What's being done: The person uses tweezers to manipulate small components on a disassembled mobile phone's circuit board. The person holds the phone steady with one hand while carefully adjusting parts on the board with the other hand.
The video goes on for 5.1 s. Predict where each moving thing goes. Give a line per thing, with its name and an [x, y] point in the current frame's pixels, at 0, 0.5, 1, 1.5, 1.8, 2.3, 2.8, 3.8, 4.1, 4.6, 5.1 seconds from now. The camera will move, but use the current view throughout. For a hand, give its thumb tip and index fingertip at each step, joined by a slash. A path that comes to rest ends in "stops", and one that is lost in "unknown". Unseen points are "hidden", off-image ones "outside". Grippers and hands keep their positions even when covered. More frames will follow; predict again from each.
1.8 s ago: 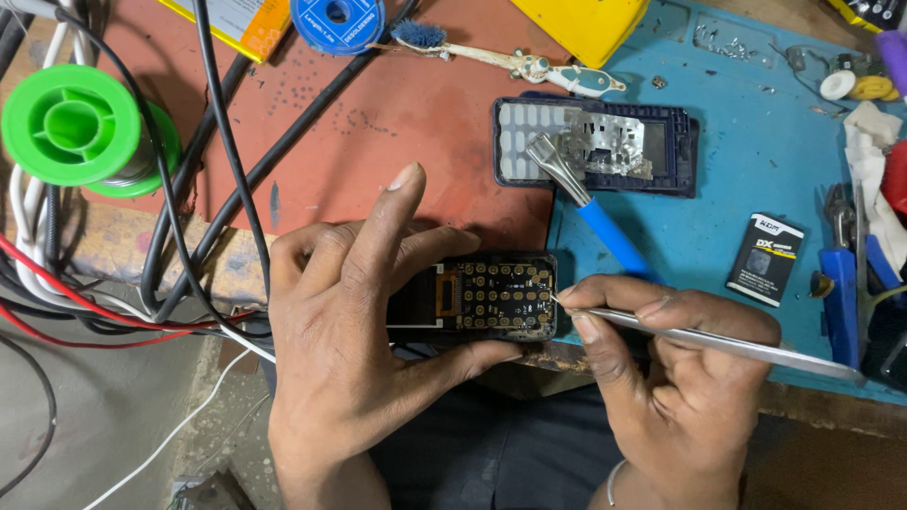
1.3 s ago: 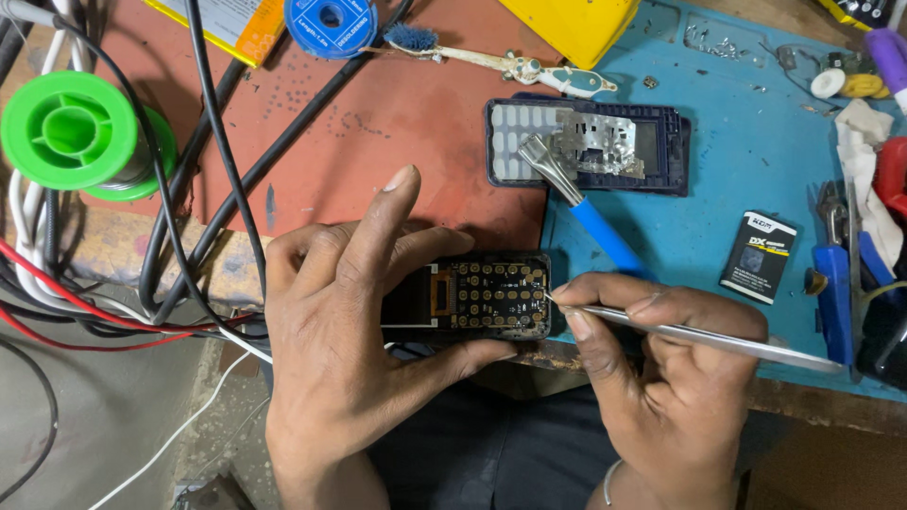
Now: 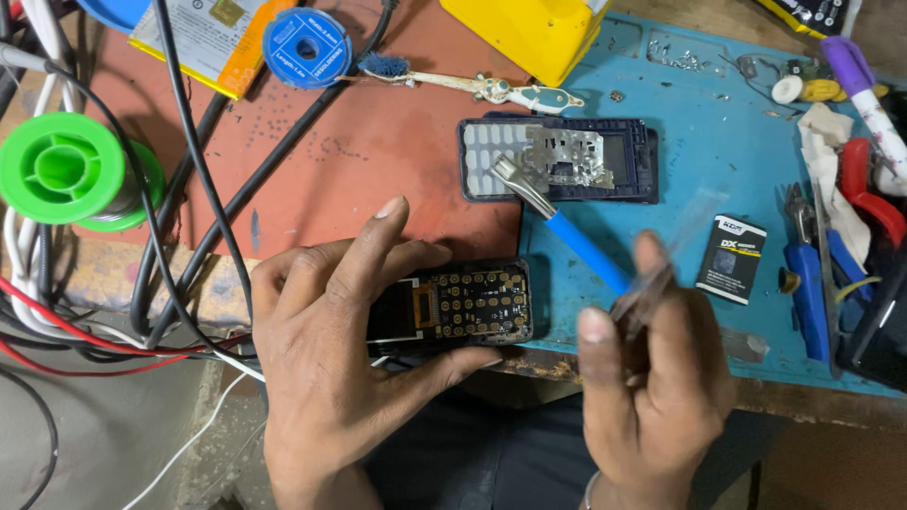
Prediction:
metal tweezers: [663, 272] [742, 381] [645, 379] [664, 334] [657, 335] [658, 334] [658, 338] [654, 334] [650, 326] [650, 328] [652, 333]
left hand: [492, 359]/[389, 200] [486, 359]/[387, 206] [484, 357]/[397, 215] [483, 359]/[406, 217] stops
right hand: [598, 309]/[645, 258] [631, 329]/[651, 309] [576, 326]/[607, 290] [568, 325]/[629, 306] [561, 325]/[626, 304] [557, 325]/[622, 299] [556, 328]/[621, 306] [554, 321]/[615, 305] [556, 320]/[620, 296] [559, 325]/[623, 304] [558, 325]/[618, 305]

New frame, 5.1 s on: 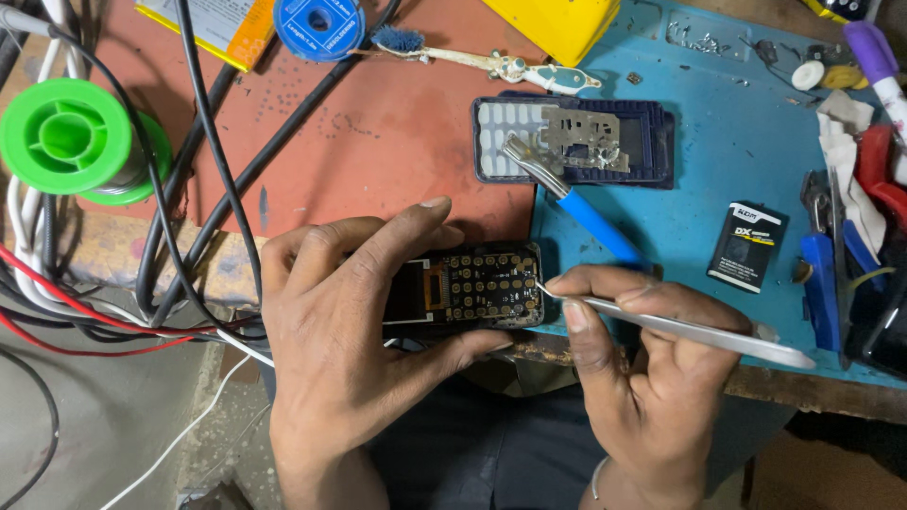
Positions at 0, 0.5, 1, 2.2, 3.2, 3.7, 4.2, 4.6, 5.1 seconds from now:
left hand: [500, 341]/[427, 203] [500, 339]/[442, 241] [501, 335]/[450, 249] [497, 337]/[430, 274] [499, 338]/[430, 275] [496, 334]/[429, 272] [495, 334]/[427, 279] [494, 337]/[433, 274] [493, 341]/[427, 279]

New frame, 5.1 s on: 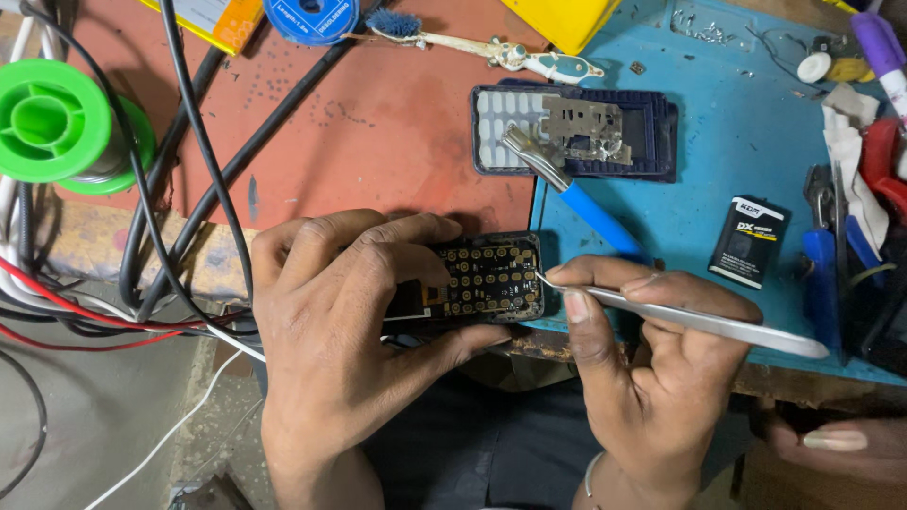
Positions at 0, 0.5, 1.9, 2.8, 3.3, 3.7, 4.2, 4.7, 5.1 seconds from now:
metal tweezers: [683, 317] [683, 320] [681, 305] [686, 294] [685, 300] [680, 291] [679, 297] [682, 304] [682, 296]
left hand: [492, 338]/[423, 275] [494, 333]/[419, 270] [493, 330]/[421, 278] [494, 331]/[428, 282] [490, 333]/[461, 280] stops
right hand: [579, 306]/[653, 287] [576, 300]/[650, 278] [569, 290]/[646, 264] [573, 296]/[651, 271] [568, 293]/[647, 266] [568, 295]/[645, 274] stops

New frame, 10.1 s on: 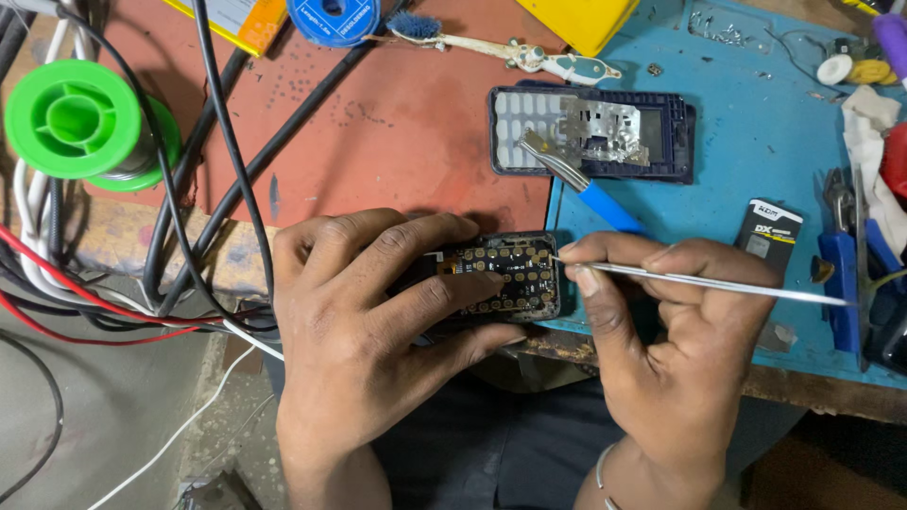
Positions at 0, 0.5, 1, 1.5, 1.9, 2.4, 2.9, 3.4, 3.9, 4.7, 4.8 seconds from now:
metal tweezers: [703, 282] [705, 283] [701, 275] [715, 318] [719, 314] [713, 310] [714, 298] [704, 289] [705, 271] [710, 272] [704, 280]
right hand: [587, 280]/[671, 255] [585, 276]/[674, 253] [587, 277]/[673, 252] [595, 310]/[676, 281] [598, 300]/[683, 277] [594, 301]/[668, 276] [593, 289]/[678, 264] [584, 278]/[671, 253] [584, 268]/[668, 244] [590, 273]/[678, 250] [583, 270]/[675, 245]

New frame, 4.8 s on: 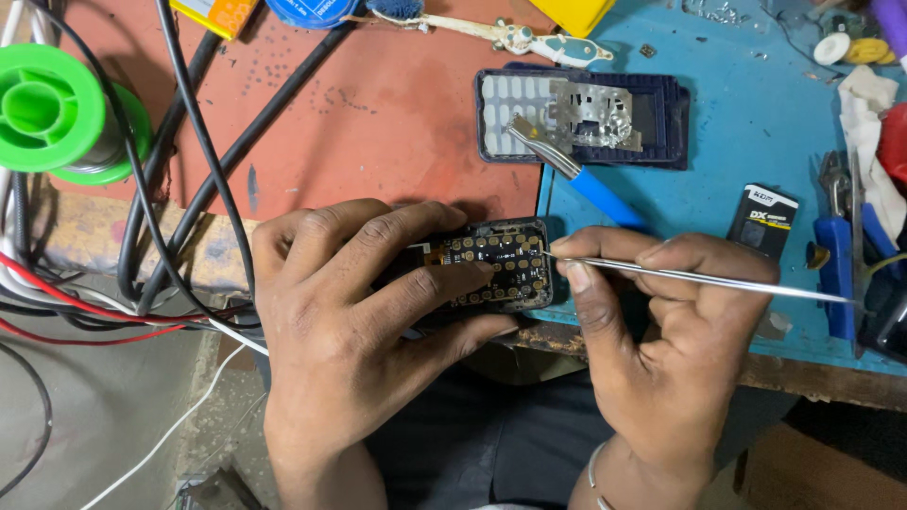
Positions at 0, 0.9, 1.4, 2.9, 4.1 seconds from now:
left hand: [506, 323]/[477, 266] [509, 322]/[481, 267] [509, 322]/[478, 270] [514, 321]/[483, 268] [489, 335]/[461, 288]

